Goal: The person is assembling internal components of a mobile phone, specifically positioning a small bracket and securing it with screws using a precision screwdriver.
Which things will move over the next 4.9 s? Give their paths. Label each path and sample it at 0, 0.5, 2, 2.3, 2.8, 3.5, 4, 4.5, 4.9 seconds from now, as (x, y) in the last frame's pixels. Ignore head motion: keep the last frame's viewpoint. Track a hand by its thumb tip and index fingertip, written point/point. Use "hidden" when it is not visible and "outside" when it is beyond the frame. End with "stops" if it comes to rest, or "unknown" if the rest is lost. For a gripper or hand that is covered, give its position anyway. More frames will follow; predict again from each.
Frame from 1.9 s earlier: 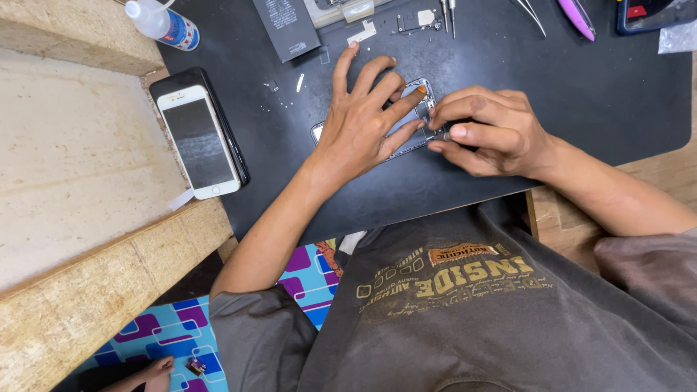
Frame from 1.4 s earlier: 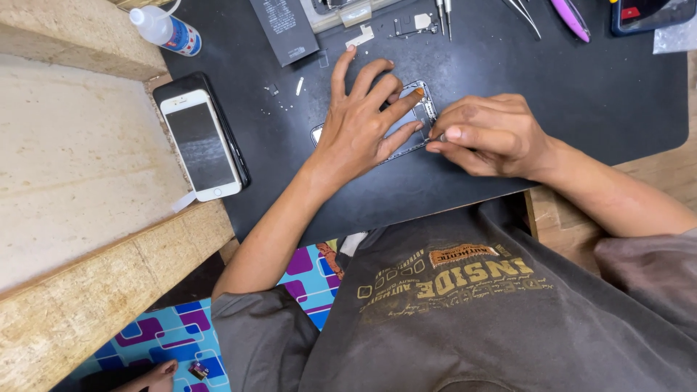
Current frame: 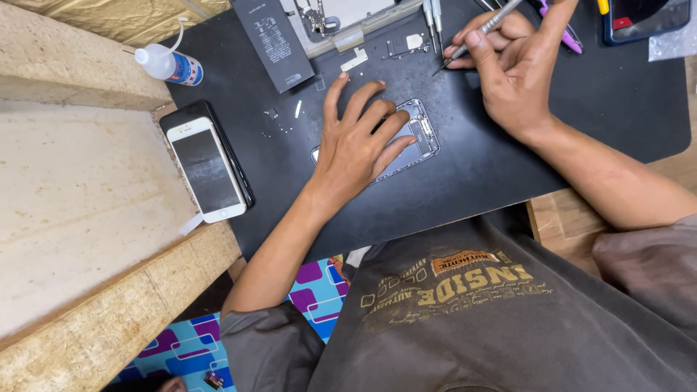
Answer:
silver precision screwdriver with red cap: (482, 32) (483, 35) (442, 115) (439, 117) (411, 132) (405, 121) (410, 127) (411, 134) (427, 138)
left hand: (415, 136)/(404, 118) (415, 136)/(404, 118) (395, 124)/(396, 119) stops
right hand: (471, 37)/outside (475, 31)/outside (430, 117)/(472, 87) (429, 118)/(468, 90) (421, 128)/(421, 117) (417, 112)/(424, 82) (410, 120)/(417, 93) (414, 119)/(416, 101) (415, 114)/(437, 86)

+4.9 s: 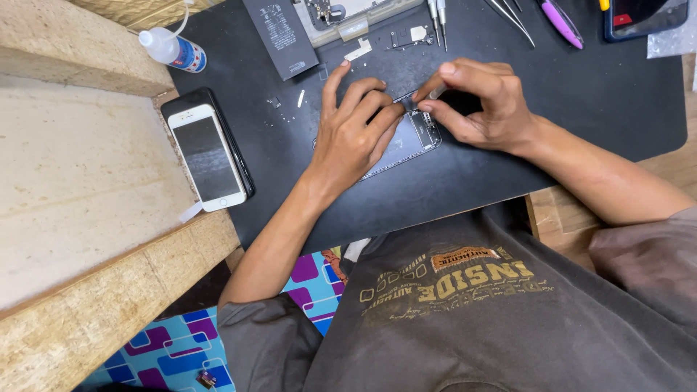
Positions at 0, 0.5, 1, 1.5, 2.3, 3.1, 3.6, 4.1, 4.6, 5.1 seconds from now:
silver precision screwdriver with red cap: (436, 93) (507, 11) outside (479, 12) stops
small black and silver phone speaker module: (411, 38) (411, 38) (411, 38) (411, 38) (417, 38) (441, 77) (444, 76) (439, 69) stops
right hand: (421, 102)/(443, 69) (505, 19)/(499, 7) (478, 16)/(472, 0) (476, 27)/(471, 5) (442, 43)/(441, 24) (466, 86)/(463, 68) (466, 86)/(467, 70) (465, 72)/(462, 62) (465, 69)/(459, 67) (464, 71)/(463, 74)

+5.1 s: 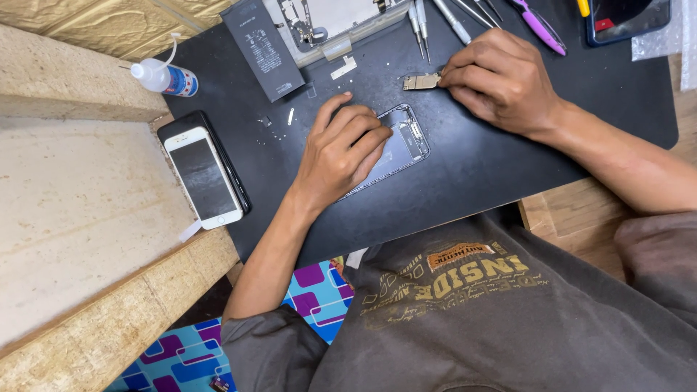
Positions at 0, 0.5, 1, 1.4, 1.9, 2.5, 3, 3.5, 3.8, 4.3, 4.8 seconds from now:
small black and silver phone speaker module: (423, 82) (423, 83) (423, 84) (424, 84) (415, 87) (418, 78) (422, 87) (423, 86) (424, 86) (420, 89) (398, 108)
left hand: (385, 139)/(387, 133) (384, 139)/(388, 133) (384, 139)/(386, 134) (382, 140)/(387, 134) (391, 132)/(385, 111) (390, 134)/(387, 118) (389, 133)/(390, 122) (388, 134)/(390, 125) (389, 135)/(390, 126) (390, 133)/(389, 121) (394, 127)/(382, 97)
right hand: (448, 80)/(447, 83) (448, 82)/(449, 86) (448, 81)/(452, 87) (448, 81)/(449, 69) (439, 91)/(445, 78) (445, 86)/(439, 81) (448, 88)/(445, 92) (450, 90)/(449, 96) (451, 89)/(450, 92) (442, 93)/(446, 77) (423, 106)/(420, 92)

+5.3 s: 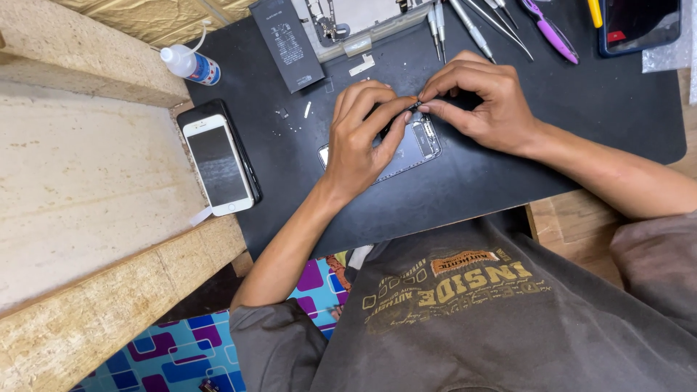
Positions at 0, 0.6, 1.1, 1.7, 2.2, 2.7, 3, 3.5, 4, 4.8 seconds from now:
small black and silver phone speaker module: (407, 109) (398, 106) (387, 87) (383, 91) (381, 93) (383, 92) (385, 92) (382, 94) (370, 101) (378, 100)
left hand: (409, 115)/(413, 102) (404, 111)/(406, 101) (387, 95)/(393, 83) (385, 97)/(386, 91) (382, 96)/(381, 98) (383, 94)/(386, 88) (383, 94)/(387, 86) (380, 98)/(381, 79) (378, 97)/(374, 65) (378, 101)/(375, 73)
right hand: (424, 109)/(428, 102) (419, 107)/(421, 95) (420, 91)/(422, 82) (419, 95)/(419, 89) (418, 95)/(418, 90) (418, 96)/(416, 90) (418, 97)/(416, 90) (406, 96)/(405, 80) (393, 92)/(390, 87) (434, 56)/(425, 51)

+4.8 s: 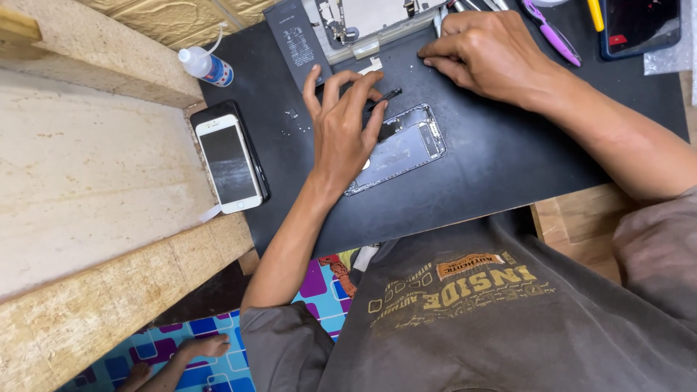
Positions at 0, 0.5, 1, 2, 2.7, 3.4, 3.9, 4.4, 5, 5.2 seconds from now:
small black and silver phone speaker module: (383, 99) (384, 100) (396, 98) (419, 101) (411, 113) stops
left hand: (383, 101)/(380, 73) (381, 101)/(381, 75) (388, 108)/(383, 84) (400, 126)/(398, 89) (392, 130)/(399, 121) (394, 129)/(401, 119) stops
right hand: (439, 58)/(430, 53) (444, 58)/(430, 49) (426, 95)/(412, 73) (438, 107)/(437, 84) (427, 126)/(421, 104) (440, 121)/(439, 112) stops

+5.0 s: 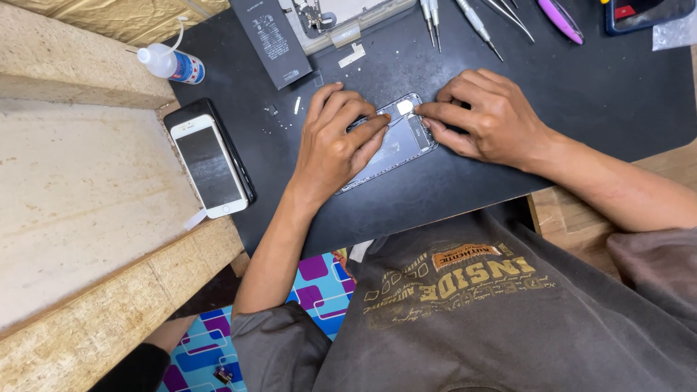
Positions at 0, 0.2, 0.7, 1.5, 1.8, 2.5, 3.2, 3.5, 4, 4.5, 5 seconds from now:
left hand: (384, 129)/(388, 120) (385, 130)/(387, 121) (387, 130)/(388, 123) (391, 131)/(386, 127) (392, 134)/(387, 125) (391, 133)/(388, 124) (386, 138)/(385, 124) (388, 139)/(386, 122) stops

